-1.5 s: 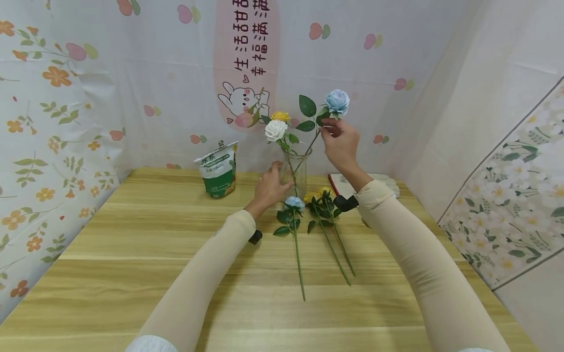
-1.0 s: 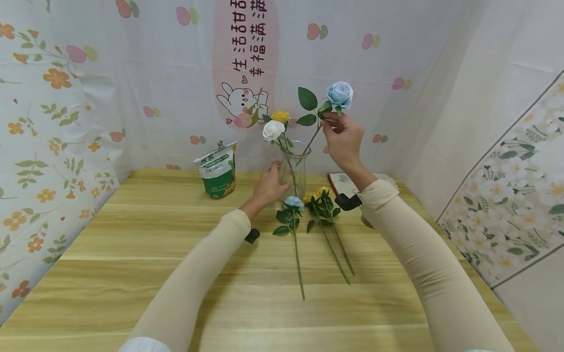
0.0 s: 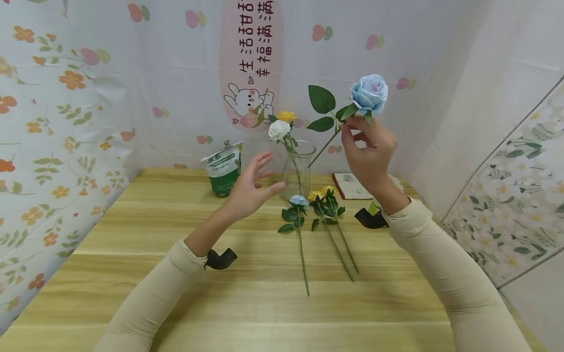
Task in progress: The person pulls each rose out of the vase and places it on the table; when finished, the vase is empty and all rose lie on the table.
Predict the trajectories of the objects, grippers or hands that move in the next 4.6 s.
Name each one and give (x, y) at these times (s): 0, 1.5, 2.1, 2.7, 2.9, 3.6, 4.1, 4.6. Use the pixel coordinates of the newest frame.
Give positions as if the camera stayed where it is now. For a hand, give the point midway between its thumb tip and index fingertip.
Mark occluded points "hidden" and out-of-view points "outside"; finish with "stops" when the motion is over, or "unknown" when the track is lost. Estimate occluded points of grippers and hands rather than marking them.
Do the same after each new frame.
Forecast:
light blue rose: (345, 122) (289, 185) (277, 201) (271, 209) (272, 212) (271, 217) (273, 221) (273, 221)
left hand: (281, 166) (262, 192) (256, 192) (256, 194) (257, 194) (262, 194) (274, 182) (286, 174)
right hand: (348, 122) (292, 182) (279, 195) (274, 207) (274, 210) (272, 216) (281, 205) (298, 167)

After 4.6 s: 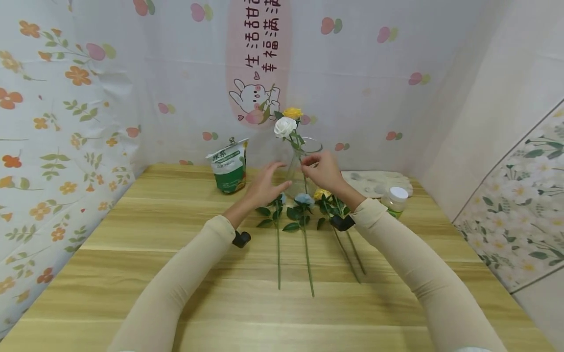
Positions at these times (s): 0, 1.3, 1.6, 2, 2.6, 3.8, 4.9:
white rose: (295, 147) (295, 147) (295, 145) (297, 141) (302, 132) (325, 118) (329, 126)
left hand: (292, 172) (301, 159) (301, 159) (301, 160) (301, 159) (293, 156) (281, 173)
right hand: (304, 165) (301, 144) (300, 145) (299, 144) (303, 138) (326, 118) (327, 127)

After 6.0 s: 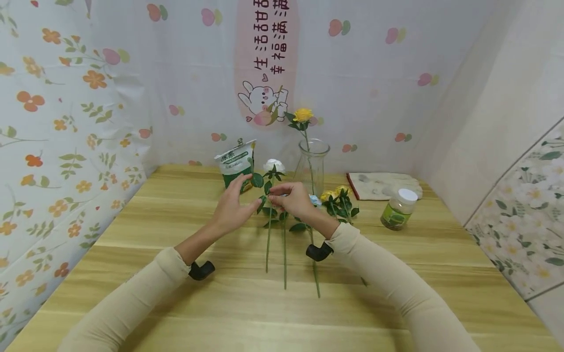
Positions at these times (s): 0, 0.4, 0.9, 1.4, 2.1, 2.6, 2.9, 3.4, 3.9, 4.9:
white rose: (271, 193) (261, 207) (255, 214) stops
left hand: (259, 187) (255, 189) (270, 178) (281, 160) (301, 156) (308, 154) stops
right hand: (271, 194) (261, 209) (256, 216) (279, 192) (321, 144) (311, 142) stops

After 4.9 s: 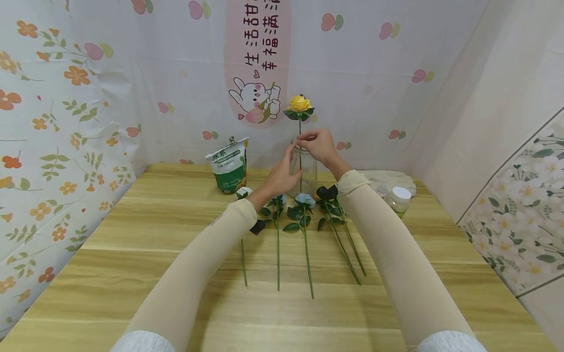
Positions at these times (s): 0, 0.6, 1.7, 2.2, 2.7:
yellow rose: (300, 133) (311, 119) (349, 131) (371, 182) (379, 210)
left hand: (303, 155) (297, 148) (291, 129) (291, 141) (295, 146)
right hand: (300, 139) (310, 121) (358, 131) (374, 186) (383, 216)

